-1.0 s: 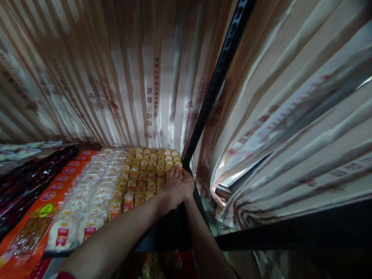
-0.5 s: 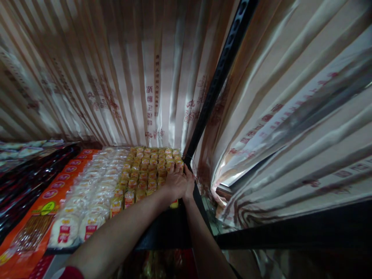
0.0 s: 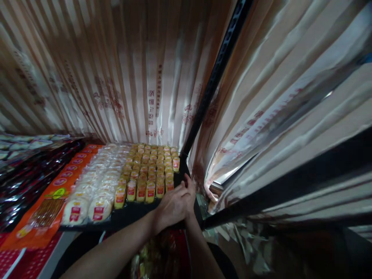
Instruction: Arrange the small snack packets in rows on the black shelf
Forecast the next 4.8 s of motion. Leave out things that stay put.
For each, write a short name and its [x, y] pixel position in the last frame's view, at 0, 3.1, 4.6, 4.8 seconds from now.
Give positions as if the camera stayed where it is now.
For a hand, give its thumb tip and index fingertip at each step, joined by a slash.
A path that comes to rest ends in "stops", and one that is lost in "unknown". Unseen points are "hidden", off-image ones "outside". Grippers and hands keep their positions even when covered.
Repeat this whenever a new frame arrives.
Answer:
left hand: [187, 204]/[192, 204] [141, 262]/[142, 262] [181, 188]/[180, 190] [182, 180]/[182, 173]
right hand: [185, 184]/[185, 176] outside/[135, 262] [184, 196]/[188, 185] [183, 185]/[188, 177]

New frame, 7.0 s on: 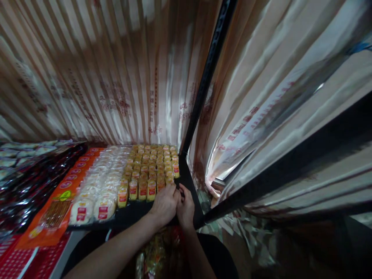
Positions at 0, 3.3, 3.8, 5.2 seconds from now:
small yellow snack packet with red label: hidden [159, 248] [168, 230] [177, 175]
left hand: [176, 196]/[178, 192] [152, 256]/[153, 237] [166, 246]/[161, 238] [181, 192]/[177, 184]
right hand: [179, 193]/[179, 184] [164, 260]/[163, 251] [167, 243]/[171, 234] [178, 178]/[181, 169]

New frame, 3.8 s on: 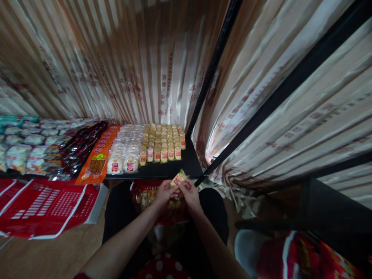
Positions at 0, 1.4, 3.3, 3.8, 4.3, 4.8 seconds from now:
small yellow snack packet with red label: [178, 180] [184, 148] stops
left hand: [178, 185]/[174, 182] [188, 156]/[185, 152] [154, 201]/[153, 203] [155, 207]/[154, 204] [162, 198]/[165, 198] [175, 197]/[173, 191]
right hand: [179, 182]/[181, 180] [186, 149]/[188, 143] unknown

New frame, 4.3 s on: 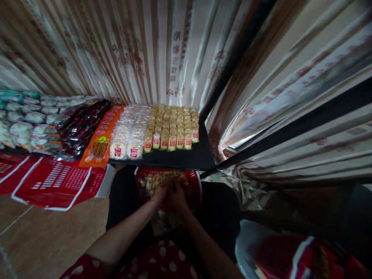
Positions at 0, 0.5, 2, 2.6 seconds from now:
small yellow snack packet with red label: hidden [183, 184] hidden [206, 111]
left hand: [167, 186]/[170, 187] [181, 189]/[179, 183] unknown
right hand: [169, 188]/[170, 180] [187, 180]/[185, 170] [207, 125]/[211, 121] [199, 131]/[202, 128]

